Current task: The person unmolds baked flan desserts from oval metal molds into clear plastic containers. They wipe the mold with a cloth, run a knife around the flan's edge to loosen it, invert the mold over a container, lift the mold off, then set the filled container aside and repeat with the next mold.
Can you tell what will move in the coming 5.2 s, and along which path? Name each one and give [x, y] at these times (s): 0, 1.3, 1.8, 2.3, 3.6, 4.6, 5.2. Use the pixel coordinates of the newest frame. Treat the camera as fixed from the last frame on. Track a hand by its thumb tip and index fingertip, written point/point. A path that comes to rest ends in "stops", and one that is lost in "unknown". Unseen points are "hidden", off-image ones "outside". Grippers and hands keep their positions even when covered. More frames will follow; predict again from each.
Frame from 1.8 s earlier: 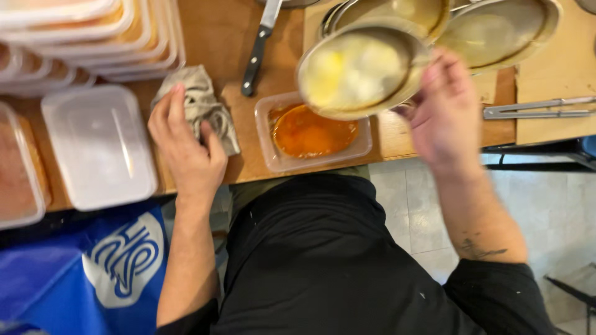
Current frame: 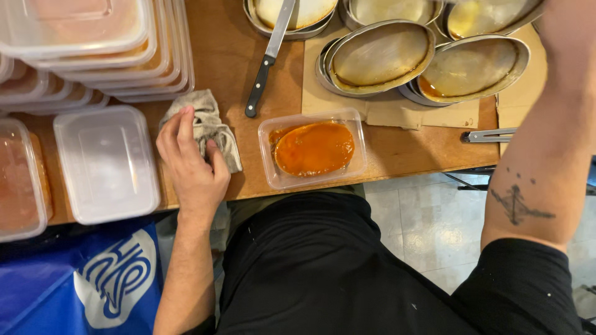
empty oval metal mold: [391, 7] [307, 150] hidden hidden hidden hidden hidden
crumpled beige cloth: [207, 126] [207, 126] [200, 144] [175, 172] [174, 181] [171, 169] [171, 169]
clear plastic container with caramel flan: [313, 149] [313, 149] [313, 149] [313, 149] [313, 149] [319, 167] [301, 163]
left hand: [211, 143]/[190, 105] [182, 182]/[159, 154] [190, 177]/[161, 153] [160, 212]/[139, 210] [177, 205]/[158, 197] [242, 210]/[245, 183] [230, 214]/[228, 184]

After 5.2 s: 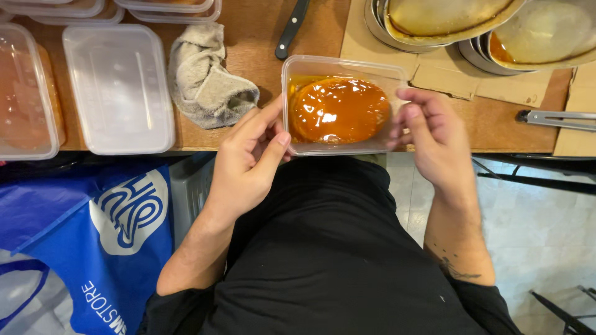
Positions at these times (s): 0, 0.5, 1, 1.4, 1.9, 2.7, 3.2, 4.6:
clear plastic container with caramel flan: [343, 107] [349, 112] [359, 111] [344, 107] [328, 109] [344, 104] [351, 107] [345, 105]
left hand: [285, 135]/[288, 96] [285, 128]/[289, 100] [290, 132]/[294, 105] [290, 129]/[291, 103] [283, 130]/[282, 94] [289, 129]/[285, 99] [289, 132]/[289, 104] [167, 115]/[60, 63]
right hand: [410, 108]/[400, 96] [429, 109]/[413, 99] [422, 117]/[423, 94] [408, 112]/[409, 91] [383, 118]/[378, 103] [411, 115]/[415, 94] [417, 112]/[416, 92] [415, 105]/[416, 92]

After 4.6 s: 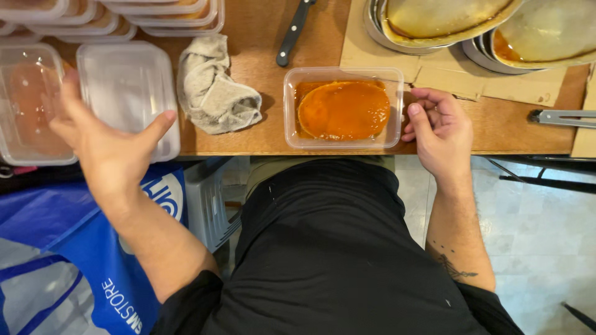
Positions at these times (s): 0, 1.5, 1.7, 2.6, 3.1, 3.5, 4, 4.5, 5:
clear plastic container with caramel flan: [343, 109] [343, 114] [343, 123] [340, 123] [342, 117] [341, 122] [341, 114] stops
clear plastic lid: [128, 99] [345, 106] [346, 121] [339, 122] [342, 116] [342, 122] [342, 114] [338, 115] [338, 117]
left hand: [170, 122]/[71, 77] [346, 163]/[353, 74] [340, 172]/[357, 80] [333, 169]/[348, 75] [341, 141]/[309, 85] [311, 126]/[307, 116] [307, 120]/[306, 117] [317, 157]/[304, 143] [314, 160]/[307, 151]
right hand: [413, 107]/[414, 93] [390, 125]/[391, 98] [407, 86]/[391, 85] [386, 122]/[386, 94] [368, 138]/[365, 134] [383, 113]/[379, 116] [382, 104]/[377, 107] [367, 149]/[373, 129] [370, 148]/[374, 136]

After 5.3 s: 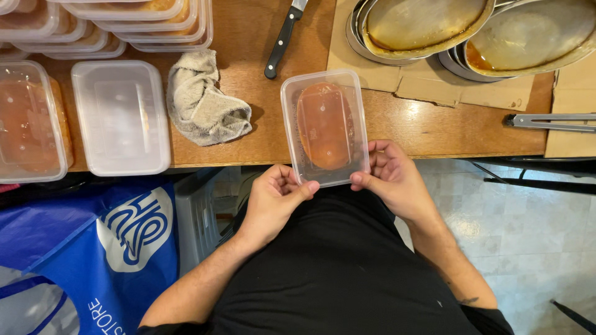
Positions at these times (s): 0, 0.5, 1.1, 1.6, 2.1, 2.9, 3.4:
clear plastic container with caramel flan: [325, 128] [323, 124] [331, 130] [327, 125] [327, 122] [321, 134] [170, 126]
clear plastic lid: [325, 128] [323, 124] [331, 130] [327, 124] [326, 121] [321, 133] [166, 125]
left hand: [312, 184]/[302, 181] [311, 181]/[309, 183] [347, 170]/[345, 105] [340, 156]/[341, 89] [344, 146]/[327, 85] [284, 147]/[279, 132] [111, 191]/[101, 148]
right hand: [357, 174]/[362, 150] [361, 165]/[360, 148] [368, 135]/[381, 96] [326, 153]/[365, 90] [358, 129]/[392, 86] [353, 147]/[350, 142] [314, 156]/[304, 142]

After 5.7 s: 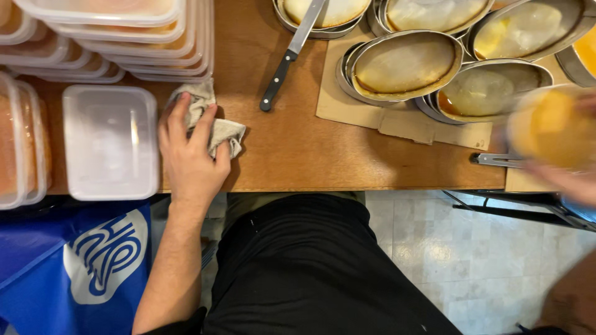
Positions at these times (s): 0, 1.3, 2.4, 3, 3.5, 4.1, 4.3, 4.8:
crumpled beige cloth: [210, 119] [186, 126] [186, 136] stops
oval metal mold filled with yellow flan: hidden [283, 148] [288, 149] [290, 152] [289, 155] [291, 156] [290, 156] [291, 164]
black-handled kitchen knife: [290, 56] [293, 44] [382, 102] [326, 118] [294, 112] [319, 113] [325, 110] [318, 107]
left hand: [223, 141]/[214, 106] [209, 144]/[193, 120] [289, 185]/[254, 110] [289, 187]/[251, 103] [287, 187]/[250, 106] [287, 185]/[250, 107] [287, 187]/[247, 112] [280, 157]/[279, 121]

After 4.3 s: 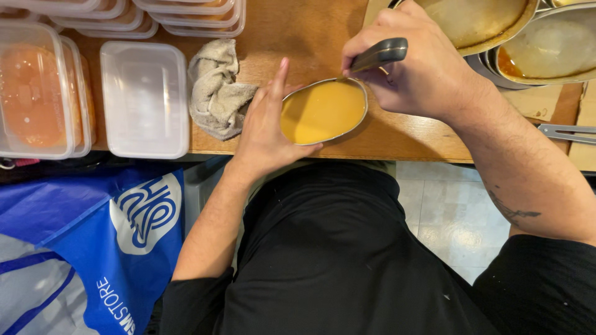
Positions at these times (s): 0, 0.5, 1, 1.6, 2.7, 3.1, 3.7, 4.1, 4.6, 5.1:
oval metal mold filled with yellow flan: [323, 112] [324, 119] [326, 125] [330, 133] [341, 134] [338, 135] [338, 137] [330, 138] stops
black-handled kitchen knife: [363, 62] [356, 58] [347, 63] [325, 64] [318, 89] [309, 110] [310, 110] [329, 113] [334, 110] [347, 80]
left hand: [318, 146]/[280, 60] [313, 111]/[314, 71] [309, 99]/[326, 85] [314, 105]/[311, 95] [304, 108]/[303, 104] [296, 135]/[293, 125] [292, 129]/[299, 123] [287, 131]/[305, 116] [300, 122]/[310, 115] [317, 112]/[327, 96]
right hand: [358, 79]/[350, 69] [345, 79]/[340, 64] [341, 85]/[333, 72] [320, 89]/[317, 81] [320, 106]/[306, 100] [322, 122]/[299, 120] [315, 126]/[302, 121] [333, 121]/[317, 115] [334, 119]/[318, 112] [340, 105]/[333, 97]

